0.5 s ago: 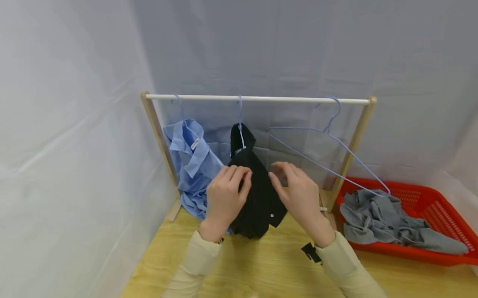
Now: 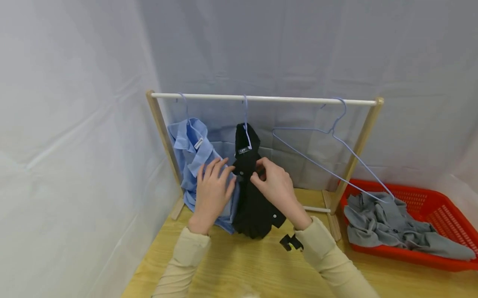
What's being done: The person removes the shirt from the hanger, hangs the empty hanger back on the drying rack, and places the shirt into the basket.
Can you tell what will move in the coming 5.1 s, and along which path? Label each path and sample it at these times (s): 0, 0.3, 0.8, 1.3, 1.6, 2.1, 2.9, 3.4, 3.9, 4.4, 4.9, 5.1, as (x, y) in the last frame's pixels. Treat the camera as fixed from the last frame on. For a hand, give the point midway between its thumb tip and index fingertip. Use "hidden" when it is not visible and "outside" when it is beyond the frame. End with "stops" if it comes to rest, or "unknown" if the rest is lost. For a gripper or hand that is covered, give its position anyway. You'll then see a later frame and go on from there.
black polo shirt: (254, 192) (258, 186) (264, 182) (280, 173) (291, 180) (303, 201) (321, 219) (327, 222) (326, 232) (319, 233) (308, 233) (303, 234)
blue wire hanger: (249, 142) (256, 141) (264, 138) (285, 135) (297, 148) (306, 178) (322, 201) (329, 203) (325, 213) (318, 210) (305, 210) (292, 211)
left hand: (228, 172) (228, 174) (228, 174) (228, 174) (228, 174) (229, 174) (257, 184) (251, 196) (247, 216) (238, 211) (245, 205) (253, 202)
right hand: (248, 167) (262, 162) (275, 154) (303, 156) (322, 172) (338, 198) (359, 212) (369, 209) (367, 214) (360, 216) (345, 214) (333, 213)

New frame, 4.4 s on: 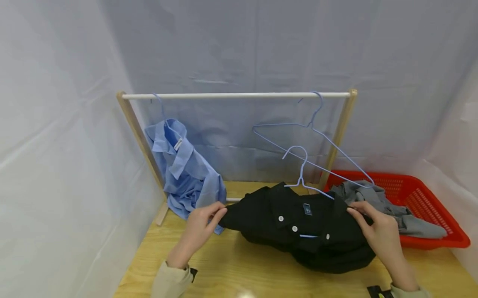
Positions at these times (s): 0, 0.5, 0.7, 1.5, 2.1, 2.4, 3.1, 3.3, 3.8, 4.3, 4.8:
black polo shirt: (302, 227) (292, 228) (286, 229) (283, 225) (282, 227) (284, 226) (283, 225) (282, 225) stops
blue wire hanger: (300, 204) (288, 204) (275, 207) (265, 200) (268, 200) (269, 199) (263, 197) stops
left hand: (222, 211) (228, 204) (237, 201) (230, 195) stops
right hand: (340, 206) (327, 206) (315, 206) (334, 197) (326, 195) (331, 197) (334, 191) (335, 191) (335, 194) (333, 199) (321, 199)

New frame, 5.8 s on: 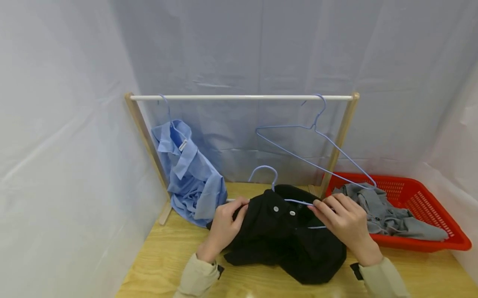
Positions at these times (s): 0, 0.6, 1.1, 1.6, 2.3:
black polo shirt: (282, 234) (281, 232) (281, 233) (268, 235) (269, 238)
blue wire hanger: (273, 207) (299, 203) (328, 199) (316, 172) (300, 139)
left hand: (244, 204) (238, 203) (231, 200) (217, 201) (221, 206)
right hand: (305, 202) (333, 197) (360, 191) unknown

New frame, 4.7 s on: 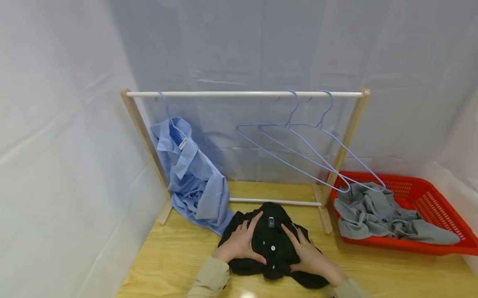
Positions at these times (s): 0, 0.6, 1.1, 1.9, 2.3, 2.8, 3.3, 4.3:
black polo shirt: (273, 245) (270, 245) (273, 245) (282, 235) (298, 231) (337, 233) (379, 216) (380, 216)
left hand: (258, 233) (252, 232) (260, 240) (271, 227) (283, 223) (320, 224) (356, 210) (353, 214)
right hand: (278, 244) (275, 246) (273, 245) (281, 231) (297, 228) (336, 234) (379, 217) (374, 201)

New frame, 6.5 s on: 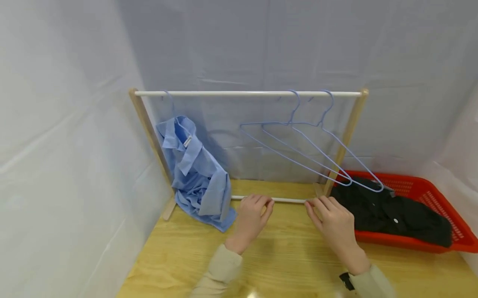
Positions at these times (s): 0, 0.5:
left hand: (266, 201) (226, 195)
right hand: (299, 201) (255, 179)

